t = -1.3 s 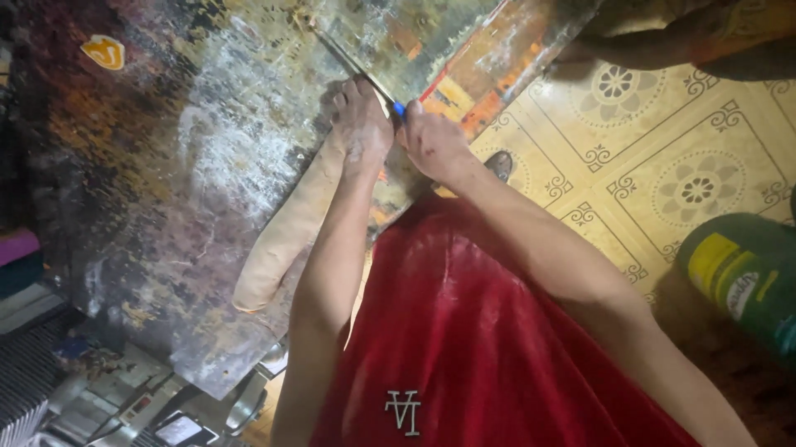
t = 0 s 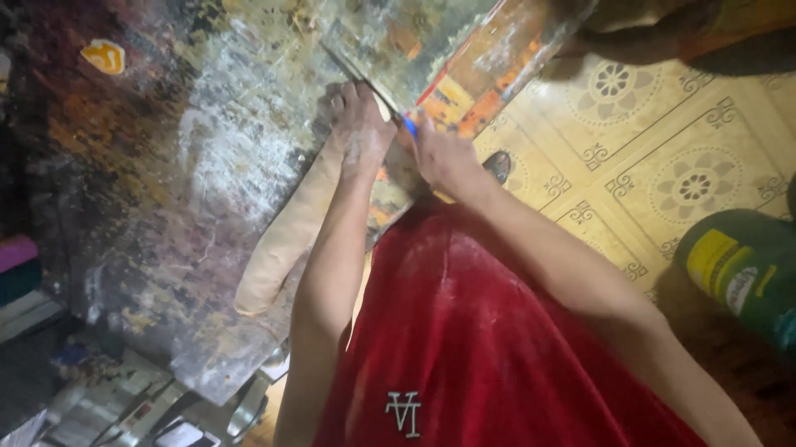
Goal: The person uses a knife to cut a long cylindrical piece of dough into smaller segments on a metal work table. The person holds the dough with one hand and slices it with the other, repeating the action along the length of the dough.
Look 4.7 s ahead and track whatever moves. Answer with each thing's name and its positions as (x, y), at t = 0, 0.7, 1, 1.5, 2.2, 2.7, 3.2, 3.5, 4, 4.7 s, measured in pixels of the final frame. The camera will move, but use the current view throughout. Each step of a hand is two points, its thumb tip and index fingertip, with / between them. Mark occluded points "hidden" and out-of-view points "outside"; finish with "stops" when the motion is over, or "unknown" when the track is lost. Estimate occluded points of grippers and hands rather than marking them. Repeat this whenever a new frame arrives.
blue-handled knife: (378, 97) (431, 121) (392, 118) (379, 97) (393, 127) (384, 111) (442, 110) (392, 130) (372, 109) (401, 105)
left hand: (394, 118)/(365, 95) (399, 124)/(358, 87) (388, 120)/(360, 95) (394, 125)/(364, 94) (387, 128)/(354, 97) (393, 128)/(361, 99) (398, 128)/(354, 90) (389, 133)/(352, 100) (392, 128)/(353, 97) (387, 134)/(344, 92)
right hand: (408, 140)/(426, 133) (438, 148)/(448, 153) (420, 157)/(436, 144) (406, 142)/(421, 118) (427, 167)/(439, 167) (413, 150)/(429, 150) (450, 149)/(458, 154) (420, 170)/(435, 163) (405, 152)/(420, 147) (431, 152)/(445, 145)

